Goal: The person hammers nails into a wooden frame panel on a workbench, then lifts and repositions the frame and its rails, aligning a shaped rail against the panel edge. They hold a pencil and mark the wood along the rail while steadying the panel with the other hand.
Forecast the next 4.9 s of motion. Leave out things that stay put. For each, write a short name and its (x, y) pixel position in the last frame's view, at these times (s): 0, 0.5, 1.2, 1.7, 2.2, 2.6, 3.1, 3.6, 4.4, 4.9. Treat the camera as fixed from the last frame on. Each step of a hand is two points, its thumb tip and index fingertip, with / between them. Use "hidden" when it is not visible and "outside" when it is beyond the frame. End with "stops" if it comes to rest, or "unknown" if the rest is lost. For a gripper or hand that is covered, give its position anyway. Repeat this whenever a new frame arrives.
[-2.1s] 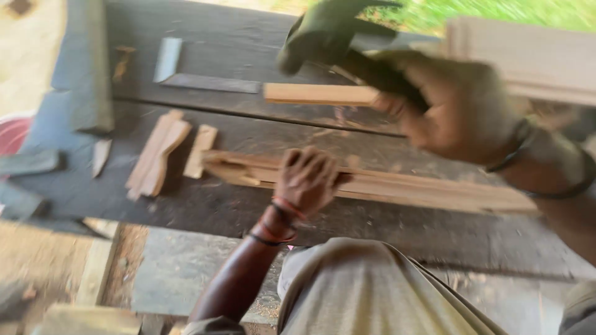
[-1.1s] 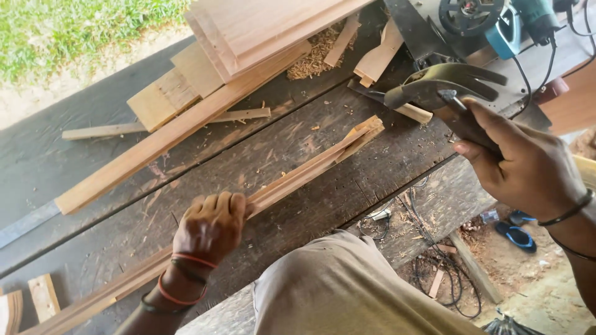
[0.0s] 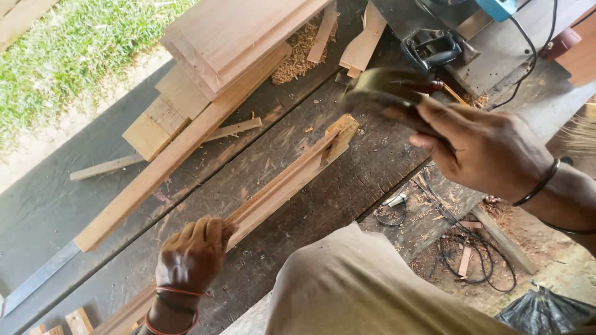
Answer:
claw hammer: (405, 104) (393, 108) (396, 101) (383, 113) (417, 94) (402, 106) (390, 123) (405, 116) (401, 108) (383, 128)
raised wooden panel: (219, 233) (218, 235) (220, 232) (214, 237) (210, 238) (211, 229) (208, 236) (205, 235) (206, 233) (205, 239)
right hand: (416, 138)/(410, 110) (414, 141)/(404, 112) (412, 140)/(405, 108) (411, 144)/(406, 112) (414, 138)/(413, 114) (417, 144)/(419, 111) (410, 157)/(406, 120) (418, 152)/(417, 114) (412, 150)/(413, 119) (399, 159)/(397, 120)

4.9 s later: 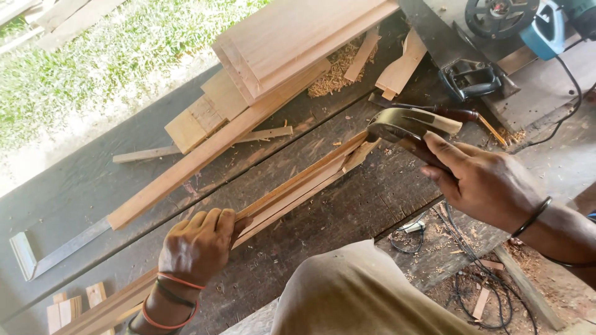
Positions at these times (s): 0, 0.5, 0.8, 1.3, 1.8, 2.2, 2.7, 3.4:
claw hammer: (412, 138) (424, 120) (437, 123) (418, 137) (419, 128) (419, 155) (408, 168) (408, 168)
raised wooden panel: (223, 225) (224, 222) (226, 222) (225, 220) (223, 221) (216, 228) (207, 241) (192, 254)
left hand: (247, 217)/(225, 222) (243, 218)/(223, 224) (242, 217)/(221, 223) (240, 219)/(220, 221) (241, 219)/(216, 225) (239, 221)/(215, 224) (247, 221)/(218, 225) (204, 256)/(173, 262)
right hand: (425, 171)/(428, 131) (431, 161)/(431, 127) (436, 167)/(438, 131) (433, 171)/(431, 128) (435, 160)/(435, 127) (418, 174)/(424, 167) (365, 160)/(356, 145) (365, 155)/(365, 148)

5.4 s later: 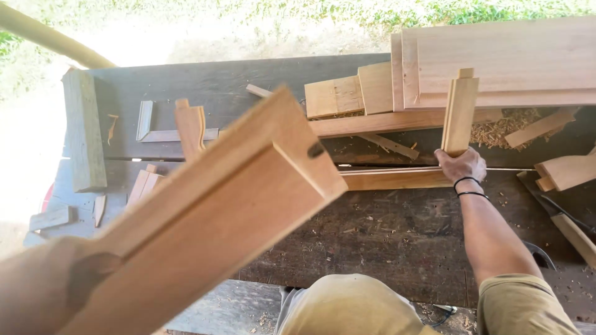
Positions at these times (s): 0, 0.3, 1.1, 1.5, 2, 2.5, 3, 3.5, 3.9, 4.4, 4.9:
raised wooden panel: (196, 233) (243, 272) (334, 230) (338, 231) (328, 227) (341, 205) (305, 206) (298, 209) (301, 206) (299, 200) (299, 200)
U-shaped wooden frame: (372, 180) (330, 183) (331, 148) stops
curved wooden rail: (143, 187) (143, 187) (143, 187) (143, 187) (143, 187) (91, 197) (99, 200) (136, 215) (161, 209) (157, 208) (154, 206)
left hand: (103, 289)/(75, 289) (214, 271)/(195, 276) (359, 193)/(342, 197) (322, 201)/(317, 189) (222, 263)/(223, 272) (141, 218)/(116, 215) (154, 214)/(131, 211) (201, 233)/(196, 230) (214, 225)/(210, 221) (222, 231)/(206, 223) (208, 225)/(206, 221)
right hand: (437, 152)/(456, 155) (435, 154)/(460, 147) (439, 222)/(446, 224) (437, 219)/(457, 215) (428, 214)/(445, 215) (364, 241)/(388, 220) (276, 233)/(284, 183) (263, 245)/(267, 190) stops

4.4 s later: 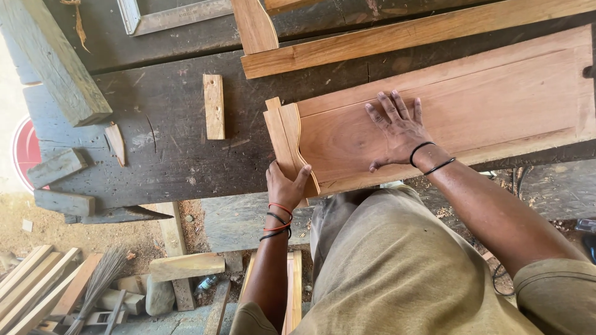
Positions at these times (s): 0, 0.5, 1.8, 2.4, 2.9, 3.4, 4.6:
left hand: (309, 168)/(276, 162) (289, 164)/(280, 159) stops

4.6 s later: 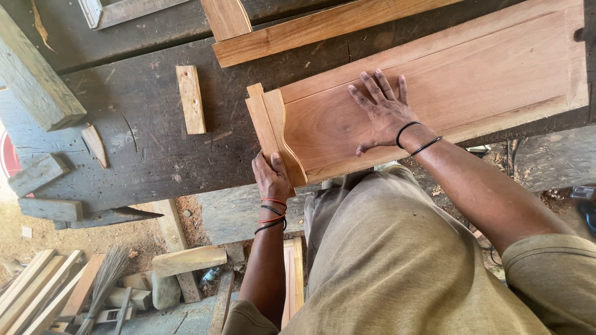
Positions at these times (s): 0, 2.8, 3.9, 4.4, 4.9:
raised wooden panel: (433, 86) (432, 87) (475, 70) (437, 78) (391, 78)
curved wooden rail: (275, 138) (226, 147) (235, 151) (265, 139) (269, 137)
orange pencil: hidden hidden hidden (361, 178) (311, 185)
left hand: (276, 154)/(262, 151) (227, 165)/(222, 169) (244, 149)/(220, 160) (275, 139)/(240, 133) (266, 132)/(256, 129)

